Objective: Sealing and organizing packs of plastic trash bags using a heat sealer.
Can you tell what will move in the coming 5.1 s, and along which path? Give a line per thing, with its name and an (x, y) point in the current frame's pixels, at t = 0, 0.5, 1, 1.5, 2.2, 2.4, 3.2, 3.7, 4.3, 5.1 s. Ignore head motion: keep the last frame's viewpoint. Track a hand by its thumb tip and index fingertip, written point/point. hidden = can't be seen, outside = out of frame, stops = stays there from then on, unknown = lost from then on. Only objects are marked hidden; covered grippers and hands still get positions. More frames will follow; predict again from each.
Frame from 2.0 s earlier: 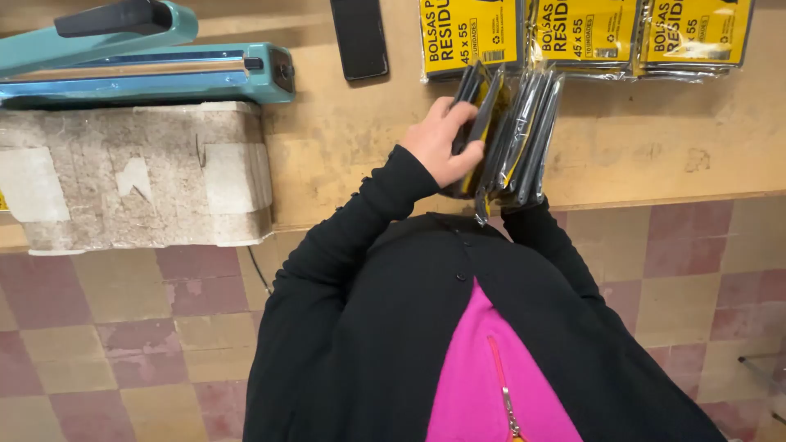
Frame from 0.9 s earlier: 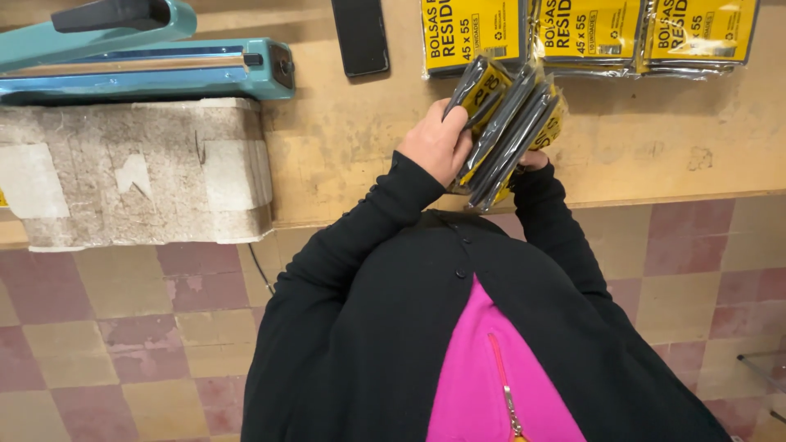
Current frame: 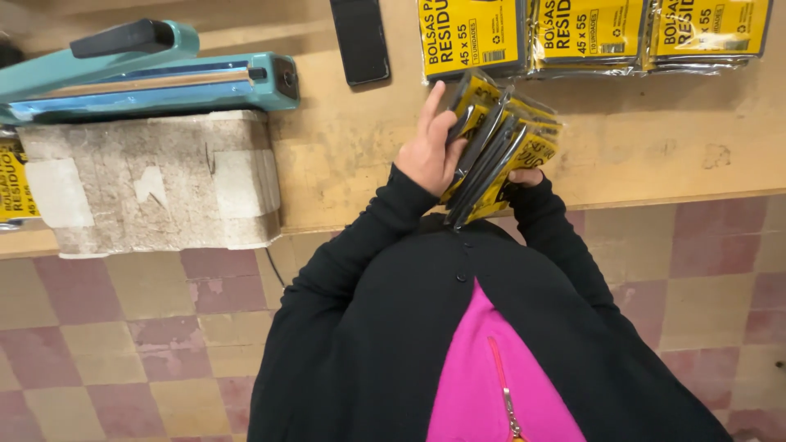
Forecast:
stack of yellow trash bag packs: (497, 147) (498, 164) (509, 172) (525, 175) (522, 174) (519, 177) (503, 173) (506, 176) (503, 174) (520, 166)
left hand: (458, 142)/(453, 121) (471, 179)/(470, 149) (483, 179)/(491, 155) (510, 193)/(513, 171) (484, 177)/(508, 150) (484, 172)/(509, 145) (486, 174)/(469, 159) (488, 185)/(478, 157) (480, 186)/(464, 129) (499, 159)/(478, 151)
right hand: (511, 174)/(498, 142) (509, 186)/(494, 161) (519, 192)/(504, 158) (524, 153)/(507, 133) (522, 155)/(505, 136) (520, 157)/(504, 138) (524, 188)/(504, 156) (524, 193)/(501, 152) (519, 190)/(503, 167) (557, 178)/(565, 175)

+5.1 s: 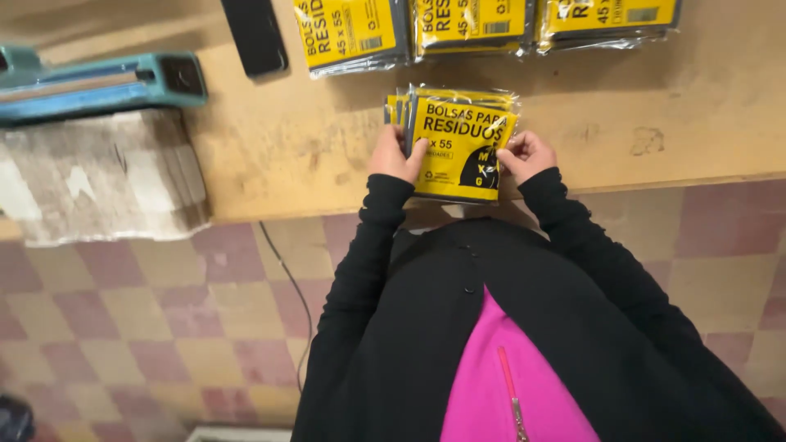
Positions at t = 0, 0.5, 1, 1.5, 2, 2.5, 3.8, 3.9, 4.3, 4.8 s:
stack of yellow trash bag packs: (456, 146) (462, 144) (472, 147) (472, 132) (479, 133) (470, 135) (466, 127) (464, 129) (476, 131) (477, 128)
left hand: (425, 143)/(406, 137) (444, 144)/(433, 124) (438, 153)/(432, 120) (446, 144)/(414, 116) (467, 136)/(436, 101) (444, 142)/(405, 115) (453, 157)/(425, 132) (457, 159)/(430, 135) (443, 143)/(405, 115) (447, 144)/(412, 123)
right hand: (500, 153)/(509, 149) (505, 154)/(511, 149) (541, 144)/(542, 145) (522, 132)/(525, 120) (515, 135)/(526, 117) (492, 146)/(513, 121) (505, 135)/(508, 119) (508, 136)/(510, 117) (503, 141)/(503, 130) (499, 139)/(501, 125)

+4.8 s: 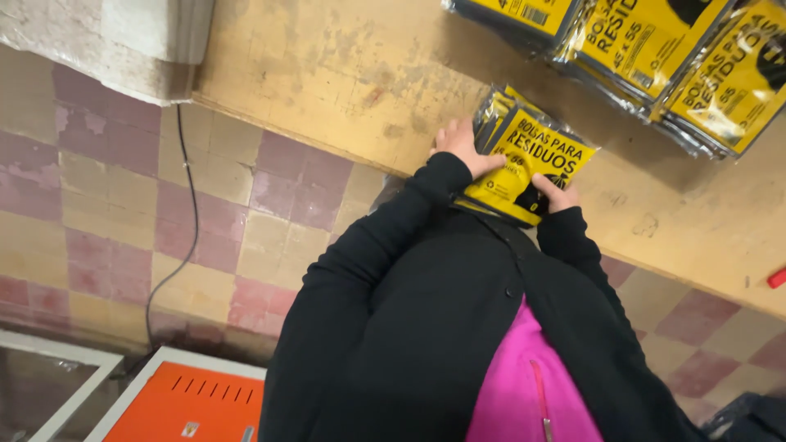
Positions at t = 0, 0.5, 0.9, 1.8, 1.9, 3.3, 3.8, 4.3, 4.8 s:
stack of yellow trash bag packs: (526, 161) (562, 155) (553, 168) (637, 195) (664, 203) outside outside outside hidden
left hand: (501, 165)/(469, 122) (506, 161)/(518, 117) (490, 191)/(520, 97) (560, 178)/(571, 159) (595, 202)/(600, 179) (685, 101)/(664, 112) (694, 99)/(662, 110) (606, 195)/(590, 207) (361, 169)/(364, 206)
right hand: (533, 179)/(537, 165) (528, 170)/(537, 152) (571, 164)/(552, 148) (611, 204)/(641, 170) (642, 197)/(663, 167) (758, 72)/outside (750, 69)/outside (705, 170)/(711, 170) (462, 140)/(465, 127)

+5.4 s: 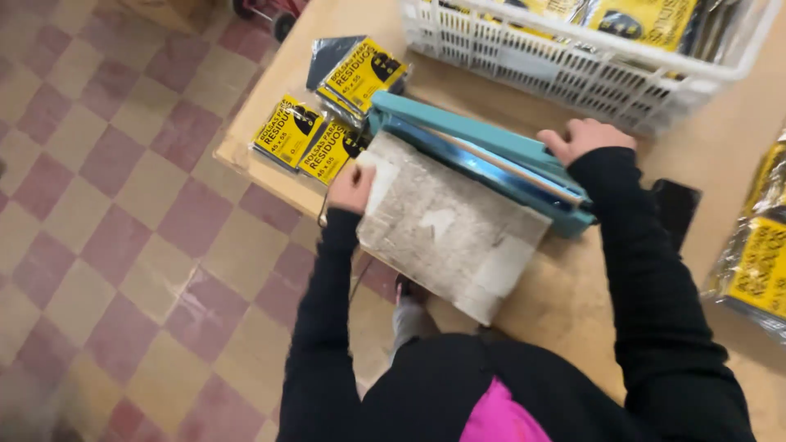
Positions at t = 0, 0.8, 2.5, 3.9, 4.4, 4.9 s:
teal lever-arm heat sealer: (481, 153) (483, 150) hidden hidden hidden (470, 127)
yellow trash bag pack: (362, 76) (372, 62) (434, 160) (466, 133) (475, 135) (458, 139)
left hand: (375, 166)/(369, 174) (367, 36)/(356, 32) (422, 124)/(412, 122) (438, 200)/(476, 187) (442, 206)/(482, 191) (440, 185)/(461, 166)
right hand: (543, 132)/(571, 136) (573, 159)/(580, 171) unknown

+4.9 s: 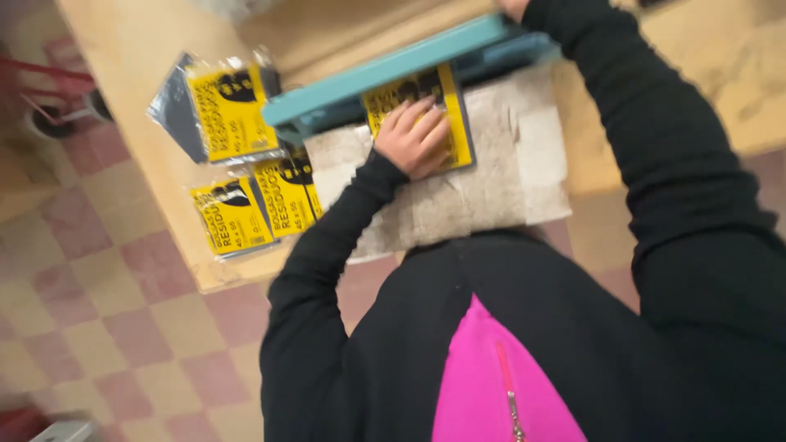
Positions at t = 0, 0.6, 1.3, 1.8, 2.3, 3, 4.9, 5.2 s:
teal lever-arm heat sealer: (411, 74) (400, 98) (400, 98) (400, 98) (400, 98) (400, 98) hidden (397, 97)
yellow trash bag pack: (419, 120) (442, 141) (645, 134) (626, 137) (600, 141) stops
yellow trash bag pack: (235, 110) (235, 110) (235, 110) (275, 118) (272, 119) (382, 185) (363, 113) (357, 125)
left hand: (441, 153)/(441, 120) (425, 155)/(403, 145) (402, 215)/(368, 192) (296, 133)/(279, 136) (234, 104)/(233, 107) (345, 171)/(340, 172) (431, 184)/(453, 148) (427, 188)/(450, 153)
right hand: outside/(496, 3) (464, 123)/(486, 97) (678, 111)/(701, 99) unknown

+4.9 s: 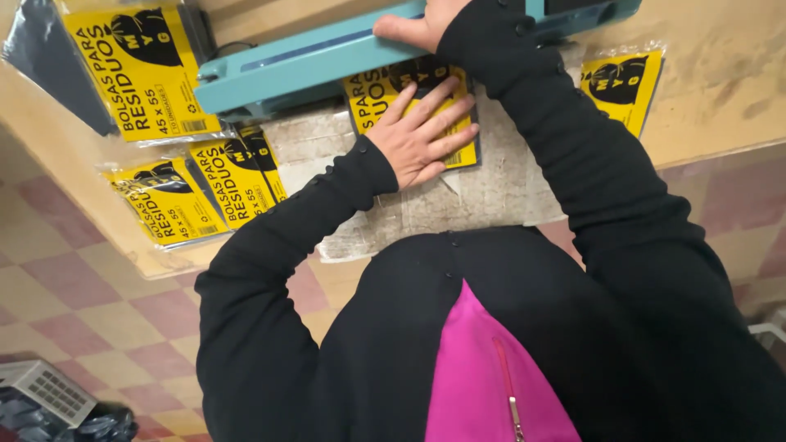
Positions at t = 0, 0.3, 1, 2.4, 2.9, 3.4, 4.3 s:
teal lever-arm heat sealer: hidden (410, 59) (437, 319) stops
yellow trash bag pack: (413, 113) (407, 132) (415, 213) (549, 260) (562, 310) (589, 407) (589, 407)
yellow trash bag pack: (141, 71) (141, 71) (141, 71) (141, 71) (141, 71) (227, 149) (401, 307)
left hand: (443, 164)/(475, 124) (438, 169)/(470, 130) (393, 193)/(354, 163) (274, 314)/(268, 309) (167, 192)/(146, 195) (151, 139)/(147, 144) (339, 342)/(331, 344)

